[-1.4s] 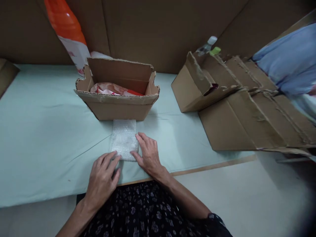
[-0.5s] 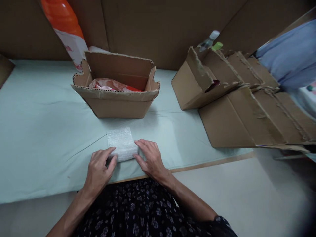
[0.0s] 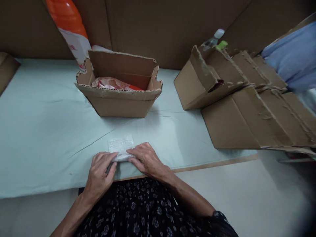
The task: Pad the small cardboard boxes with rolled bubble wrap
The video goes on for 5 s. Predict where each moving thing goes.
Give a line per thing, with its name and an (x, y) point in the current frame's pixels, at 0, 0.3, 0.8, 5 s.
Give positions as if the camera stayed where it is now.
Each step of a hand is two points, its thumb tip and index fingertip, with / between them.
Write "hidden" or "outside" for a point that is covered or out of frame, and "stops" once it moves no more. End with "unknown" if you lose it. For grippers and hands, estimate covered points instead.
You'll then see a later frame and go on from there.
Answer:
small cardboard box with red and pink packets: (120, 87) (120, 87) (120, 87) (13, 131)
bubble wrap strip: (121, 151) (120, 146) (115, 154) (31, 111)
left hand: (113, 161)/(119, 154) (112, 148)/(112, 141) (111, 152)/(102, 139) unknown
right hand: (128, 159)/(125, 151) (127, 156)/(123, 148) (121, 162)/(118, 151) (73, 116)/(75, 103)

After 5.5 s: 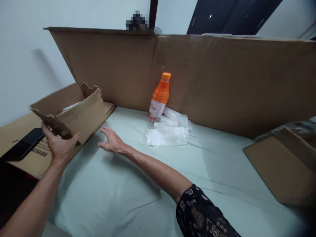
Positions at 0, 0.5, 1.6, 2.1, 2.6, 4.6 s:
small cardboard box with red and pink packets: (72, 113) (87, 99) hidden hidden (157, 132) (157, 132)
small cardboard box with blue and white packets: (283, 165) (283, 165) (283, 165) (297, 171) (219, 190) (202, 162)
left hand: (74, 131)/(46, 120) (92, 111)/(66, 103) unknown
right hand: (98, 146)/(100, 131) (109, 155)/(105, 148) (166, 206)/(162, 196) outside outside (240, 180)/(230, 185)

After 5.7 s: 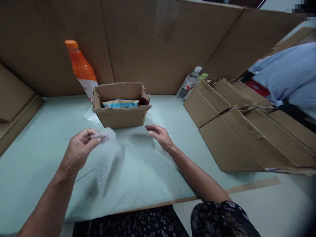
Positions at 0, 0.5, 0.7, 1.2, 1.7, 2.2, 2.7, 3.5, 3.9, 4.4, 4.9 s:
bubble wrap strip: (105, 158) (127, 170) (125, 166) (122, 166) (120, 160) (118, 158) (120, 163) (117, 167) (114, 172) (126, 154) (122, 106)
left hand: (102, 138)/(96, 138) (114, 194)/(125, 188) (113, 192)/(122, 182) (121, 195)/(129, 191) (113, 190)/(115, 169) (114, 172)/(112, 159) (115, 173)/(117, 164) (113, 169)/(112, 160) (112, 174)/(103, 161) (113, 158)/(109, 142) (108, 118)/(104, 98)
right hand: (148, 132)/(146, 126) (150, 171)/(139, 163) (153, 165)/(145, 159) (133, 137)/(129, 130) (130, 174)/(126, 174) (130, 176)/(125, 173) (132, 171)/(129, 166) (124, 176)/(121, 168) (123, 174)/(120, 171) (132, 159)/(130, 158) (129, 104)/(128, 106)

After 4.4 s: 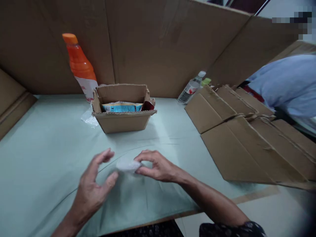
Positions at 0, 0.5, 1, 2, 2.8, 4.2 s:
small cardboard box with blue and white packets: (123, 110) (123, 107) (124, 106) (104, 133) (21, 162) hidden
bubble wrap strip: (128, 165) (125, 109) (128, 109) (116, 132) (45, 149) hidden
left hand: (114, 169)/(110, 150) (109, 122)/(107, 101) (100, 123)/(81, 100) (93, 165)/(77, 152) (30, 193)/(2, 185) (112, 186)/(113, 173)
right hand: (135, 170)/(132, 168) (131, 106)/(130, 109) (150, 88)/(146, 88) (136, 140)/(135, 133) (83, 151)/(80, 132) (164, 128)/(162, 122)

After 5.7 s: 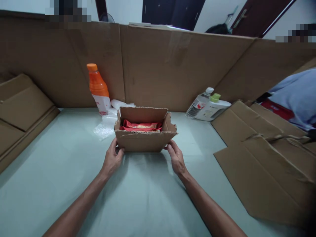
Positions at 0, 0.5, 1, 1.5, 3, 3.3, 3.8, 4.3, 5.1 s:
small cardboard box with red snack packets: (144, 132) (146, 131) (138, 129) stops
long bubble wrap strip: hidden hidden (101, 105) hidden (132, 209) (134, 217) (137, 201) (137, 192) (135, 185)
left hand: (124, 149)/(122, 139) (116, 114)/(119, 114) (101, 105)/(96, 98) unknown
right hand: (168, 144)/(163, 138) (166, 146)/(162, 142) (163, 147)/(161, 142) (157, 155)/(160, 142) (151, 163)/(150, 152) (126, 218)/(121, 200) (149, 175)/(144, 168) outside/(134, 222) (138, 214)/(134, 208)

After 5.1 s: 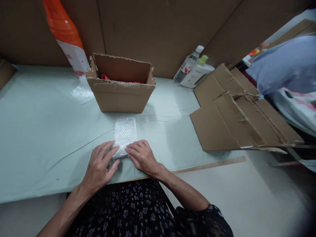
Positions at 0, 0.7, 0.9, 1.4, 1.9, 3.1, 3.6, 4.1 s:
small cardboard box with red snack packets: (121, 86) (121, 86) (121, 86) (121, 86) (124, 86) (124, 87) (148, 98) (10, 110)
long bubble wrap strip: (124, 137) (126, 134) (119, 148) (129, 144) (150, 69) (131, 93) (150, 105) hidden
left hand: (116, 157)/(119, 147) (111, 145)/(106, 136) (116, 150)/(109, 137) (116, 137)/(113, 124) (106, 99)/(112, 94) (100, 106)/(87, 88) (125, 121)/(116, 109) (40, 146)/(4, 141)
right hand: (128, 155)/(124, 152) (128, 143)/(125, 138) (126, 150)/(122, 144) (131, 147)/(131, 142) (158, 72)/(156, 69) (159, 91)/(159, 86) (160, 109)/(161, 109) (67, 102)/(63, 90)

